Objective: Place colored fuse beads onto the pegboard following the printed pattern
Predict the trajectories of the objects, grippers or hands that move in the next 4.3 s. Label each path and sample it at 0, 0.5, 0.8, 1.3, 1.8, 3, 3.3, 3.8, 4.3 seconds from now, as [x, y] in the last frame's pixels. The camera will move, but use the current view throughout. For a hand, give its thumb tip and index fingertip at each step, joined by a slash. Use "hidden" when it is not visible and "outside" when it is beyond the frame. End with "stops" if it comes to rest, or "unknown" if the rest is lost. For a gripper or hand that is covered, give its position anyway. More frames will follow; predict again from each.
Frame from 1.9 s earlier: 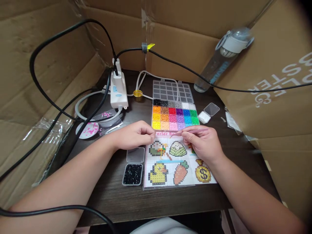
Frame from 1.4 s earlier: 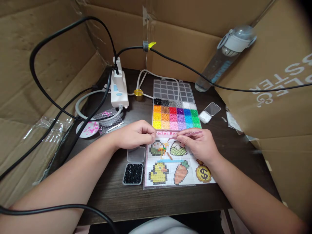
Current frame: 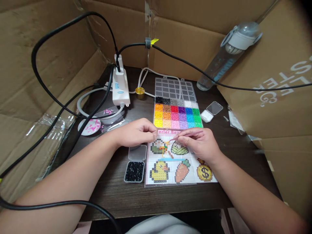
pink tweezers: [185, 135] [186, 130] [182, 106] [172, 112] [170, 113] [188, 137] stops
right hand: [177, 138]/[176, 137] [180, 130]/[179, 130] [172, 105]/[172, 107] [161, 111]/[162, 112] [160, 112]/[160, 113] [179, 137]/[178, 136] stops

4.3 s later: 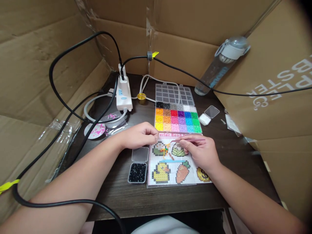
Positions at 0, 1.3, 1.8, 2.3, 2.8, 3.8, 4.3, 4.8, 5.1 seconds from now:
pink tweezers: [188, 140] [207, 121] [207, 121] [207, 120] [206, 120] [212, 121] stops
right hand: [179, 140]/[178, 141] [203, 120]/[199, 122] [205, 119]/[203, 119] [204, 119]/[202, 117] [204, 119]/[203, 117] [205, 119]/[204, 119] [205, 119]/[205, 119] stops

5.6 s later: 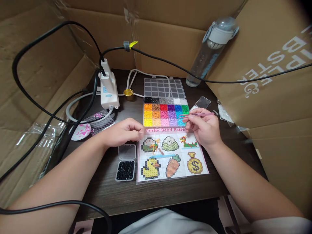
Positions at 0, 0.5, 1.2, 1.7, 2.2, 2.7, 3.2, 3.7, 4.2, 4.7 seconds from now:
left hand: [145, 138]/[132, 141] [146, 136]/[132, 140] [147, 130]/[133, 140] [145, 123]/[131, 135] [146, 122]/[130, 134] stops
right hand: [187, 116]/[190, 114] [190, 113]/[187, 113] [192, 111]/[188, 112] [192, 112]/[189, 111] [191, 112]/[188, 113] [190, 112]/[187, 113] [193, 109]/[189, 111] [195, 107]/[191, 110] [197, 106]/[192, 108] [196, 108]/[193, 107]

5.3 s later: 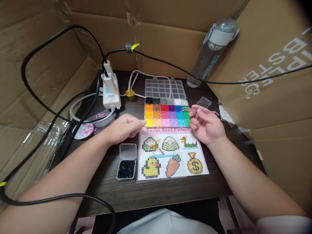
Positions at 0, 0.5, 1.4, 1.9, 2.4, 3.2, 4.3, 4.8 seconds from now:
pink tweezers: [199, 110] [199, 110] [198, 114] [196, 116] [199, 116] [198, 114] [163, 115] [194, 97]
right hand: [196, 109]/[194, 107] [195, 110]/[194, 106] [200, 111]/[199, 111] [197, 116]/[200, 114] [200, 113]/[202, 114] [195, 115]/[196, 113] [154, 118]/[153, 117] [185, 95]/[185, 93]

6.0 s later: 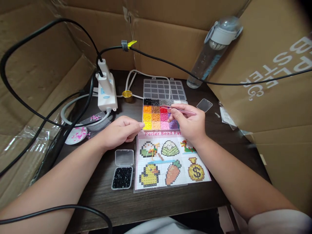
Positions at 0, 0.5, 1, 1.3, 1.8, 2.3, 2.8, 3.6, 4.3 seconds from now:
pink tweezers: [179, 110] [166, 118] [161, 119] [161, 119] [161, 120] [164, 118] [183, 122] [191, 119] [190, 121]
left hand: [145, 126]/[128, 137] [146, 126]/[128, 137] [139, 114]/[125, 129] [140, 115]/[125, 129] [140, 116]/[125, 129] [141, 116]/[125, 129] [142, 116]/[126, 130] [139, 117]/[125, 130] [139, 117]/[126, 130]
right hand: [170, 110]/[170, 108] [157, 118]/[157, 117] [153, 120]/[152, 120] [153, 120]/[152, 120] [152, 121]/[152, 121] [154, 117]/[155, 118] [182, 119]/[181, 120] [191, 116]/[189, 120] [190, 117]/[188, 120]

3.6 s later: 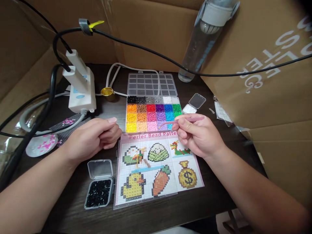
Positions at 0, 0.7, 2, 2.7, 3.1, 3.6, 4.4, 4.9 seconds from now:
pink tweezers: [177, 122] [176, 123] [154, 149] [155, 149] [154, 150] [154, 150] [186, 119] [181, 127]
left hand: [117, 120]/[99, 138] [117, 120]/[99, 138] [121, 122]/[101, 141] [121, 122]/[102, 141] [122, 122]/[102, 141] [122, 123]/[101, 141] [119, 120]/[100, 139] [119, 120]/[100, 139]
right hand: [176, 119]/[176, 123] [175, 120]/[175, 122] [142, 155]/[143, 155] [141, 157]/[141, 158] [139, 157]/[140, 156] [140, 156]/[142, 156] [181, 114]/[182, 118] [177, 129]/[176, 130]

